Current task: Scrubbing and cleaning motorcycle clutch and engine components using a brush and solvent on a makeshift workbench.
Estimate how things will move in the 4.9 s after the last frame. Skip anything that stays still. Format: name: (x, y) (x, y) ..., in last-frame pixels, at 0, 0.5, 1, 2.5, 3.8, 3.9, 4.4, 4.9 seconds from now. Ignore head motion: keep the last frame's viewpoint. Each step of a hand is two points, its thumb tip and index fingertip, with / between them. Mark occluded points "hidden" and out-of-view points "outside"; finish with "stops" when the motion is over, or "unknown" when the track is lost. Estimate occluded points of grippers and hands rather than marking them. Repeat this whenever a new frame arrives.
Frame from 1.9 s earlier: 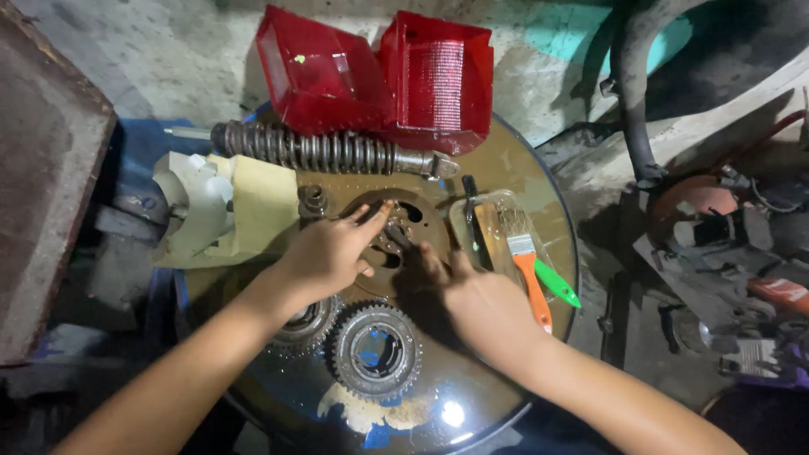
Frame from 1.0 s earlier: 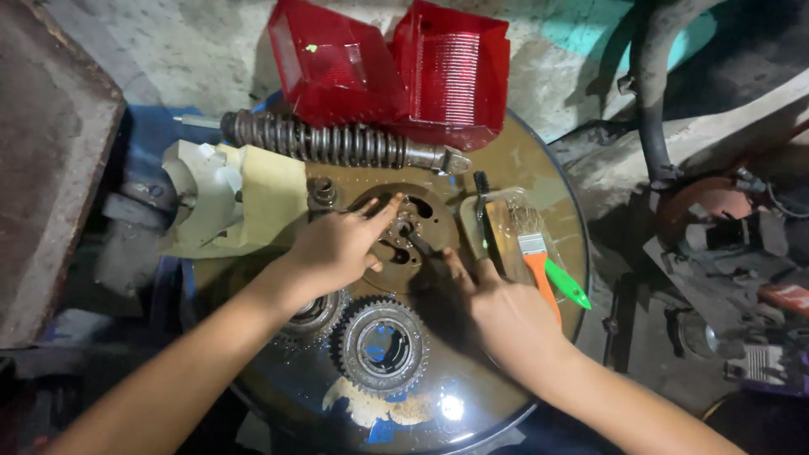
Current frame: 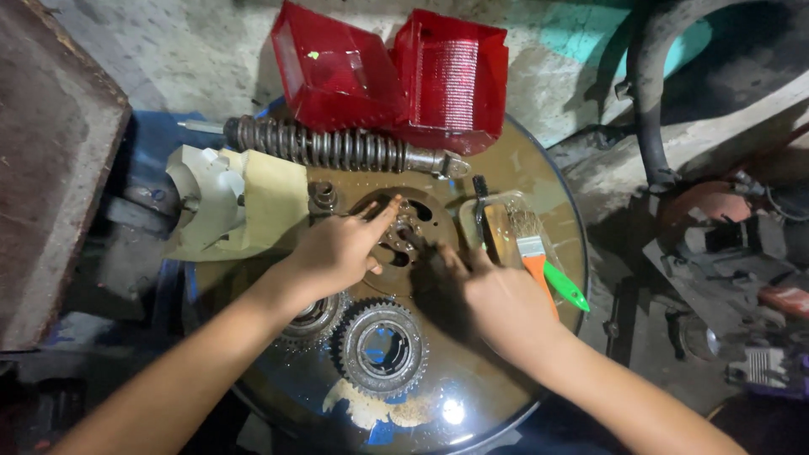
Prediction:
small black scrubbing brush: (432, 253) (435, 262) (424, 249) (426, 247) (459, 234) (455, 234) (451, 235) (436, 239)
left hand: (373, 268)/(393, 207) (372, 263)/(395, 194) (376, 272)/(394, 202) (377, 269)/(394, 206) (407, 293)/(395, 279) (408, 292)/(396, 272) (403, 272)/(383, 268) (393, 254)/(382, 222)
right hand: (483, 291)/(451, 256) (491, 314)/(453, 255) (470, 291)/(440, 253) (474, 295)/(451, 268) (490, 257)/(477, 239) (485, 256)/(471, 237) (484, 258)/(464, 231) (485, 270)/(455, 244)

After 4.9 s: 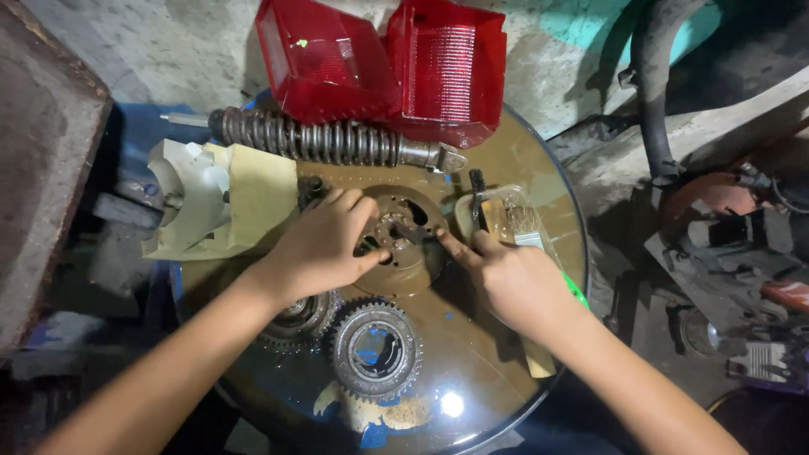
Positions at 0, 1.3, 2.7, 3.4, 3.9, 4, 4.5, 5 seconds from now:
left hand: (384, 252)/(373, 218) (382, 271)/(382, 204) stops
right hand: (480, 269)/(449, 241) (484, 268)/(442, 234) (472, 262)/(429, 237) (473, 258)/(436, 235) (479, 255)/(434, 228) (491, 260)/(452, 232) (479, 254)/(438, 226) (473, 251)/(438, 227)

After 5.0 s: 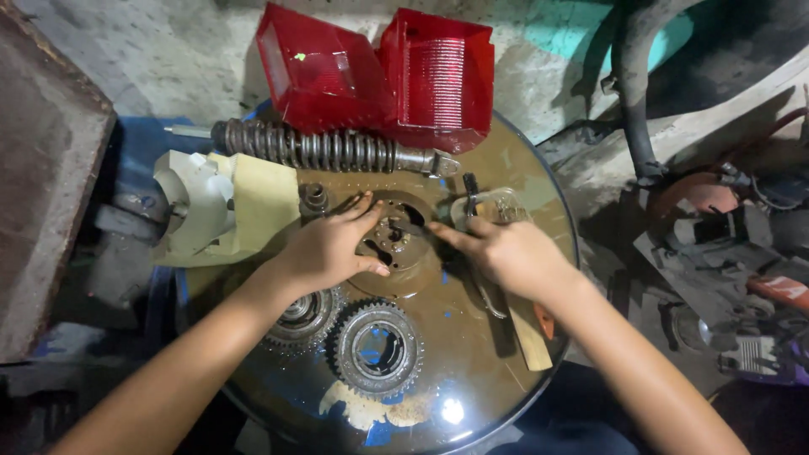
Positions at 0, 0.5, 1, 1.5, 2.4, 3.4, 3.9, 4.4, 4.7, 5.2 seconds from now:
small black scrubbing brush: (427, 233) (429, 237) (425, 234) (435, 234) (453, 211) (439, 210) (436, 210) (424, 218) stops
right hand: (471, 251)/(438, 229) (480, 256)/(438, 232) (471, 254)/(436, 234) (481, 251)/(444, 229) (467, 179)/(495, 201) (462, 179)/(482, 192) (449, 174)/(476, 194) (437, 184)/(461, 203) (431, 185)/(455, 203) (439, 187)/(464, 204)

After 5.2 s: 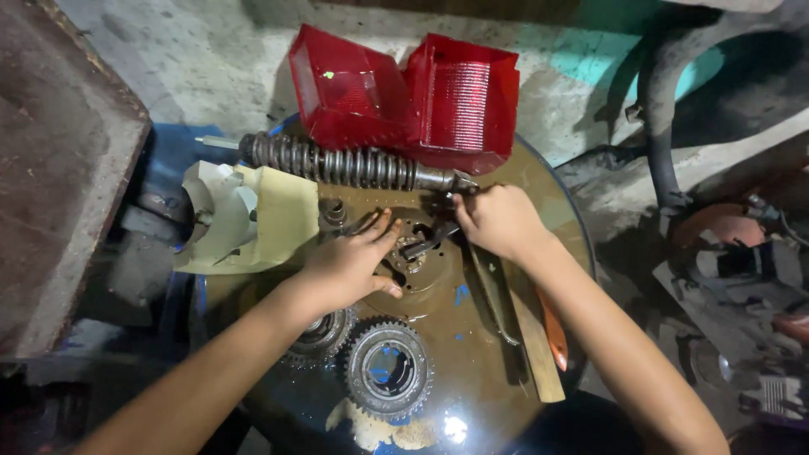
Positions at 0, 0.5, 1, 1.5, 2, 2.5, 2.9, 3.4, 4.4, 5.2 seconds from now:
small black scrubbing brush: (441, 235) (441, 234) (447, 230) (451, 228) (457, 227) (454, 228) (456, 246) (446, 258) (443, 248) (436, 244)
right hand: (457, 205)/(481, 223) (451, 206)/(477, 222) (461, 203)/(486, 219) (469, 201)/(492, 216) (476, 195)/(500, 218) (474, 197)/(496, 223) (476, 231)/(517, 251) (498, 294)/(457, 247) (494, 288)/(461, 251) (485, 274)/(446, 246)

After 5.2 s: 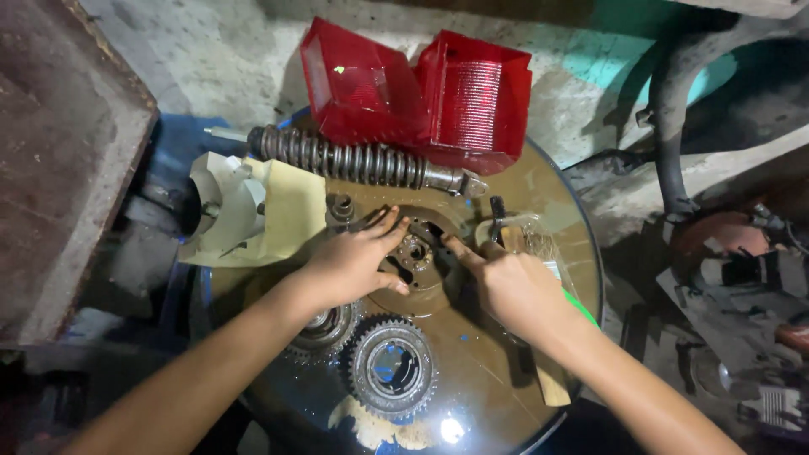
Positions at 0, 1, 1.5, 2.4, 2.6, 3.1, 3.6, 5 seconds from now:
small black scrubbing brush: (442, 245) (449, 240) (435, 237) (432, 242) (437, 243) (435, 250) (425, 252) (427, 261)
left hand: (404, 291)/(404, 224) (400, 293)/(399, 224) (400, 291)/(395, 222) (403, 292)/(396, 221) (402, 290)/(395, 219) (402, 292)/(395, 212) stops
right hand: (491, 277)/(452, 247) (505, 271)/(459, 239) (482, 265)/(439, 236) (478, 271)/(436, 240) (487, 273)/(444, 242) (473, 276)/(436, 241) (464, 277)/(425, 239) (468, 293)/(451, 273)

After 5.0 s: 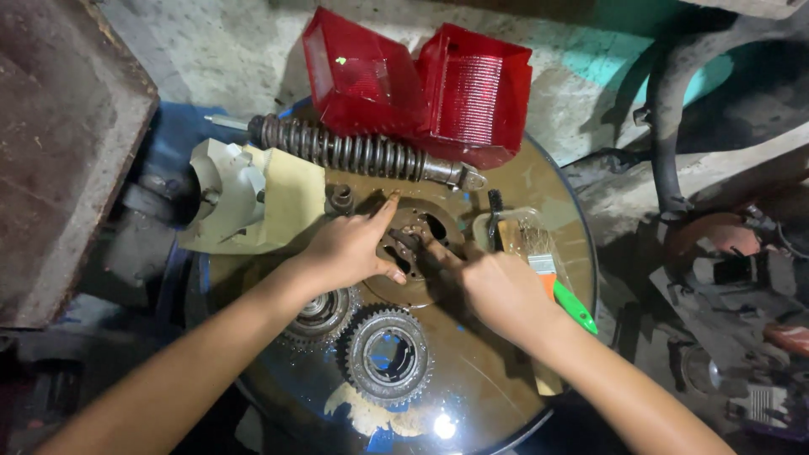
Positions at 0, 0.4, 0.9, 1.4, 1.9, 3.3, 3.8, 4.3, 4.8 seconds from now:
small black scrubbing brush: (425, 252) (433, 263) (415, 255) (429, 267) (418, 257) (530, 258) (502, 276) stops
orange-handled paintbrush: (545, 277) (545, 277) (545, 277) (545, 277) (545, 277) (545, 277) (545, 277) (574, 296) (577, 293)
left hand: (400, 275)/(393, 197) (403, 280)/(396, 201) (403, 279)/(396, 199) (402, 282)/(402, 202) (405, 281)/(405, 205) (408, 257)/(408, 217) (403, 253)/(410, 218) (403, 251)/(407, 218) (396, 249)/(401, 212)
right hand: (466, 283)/(449, 263) (471, 297)/(445, 265) (447, 278)/(416, 249) (479, 296)/(442, 263) (451, 282)/(421, 249) (539, 284)/(540, 244) (526, 305)/(536, 276) (554, 346)/(563, 303) (586, 350)/(599, 269)

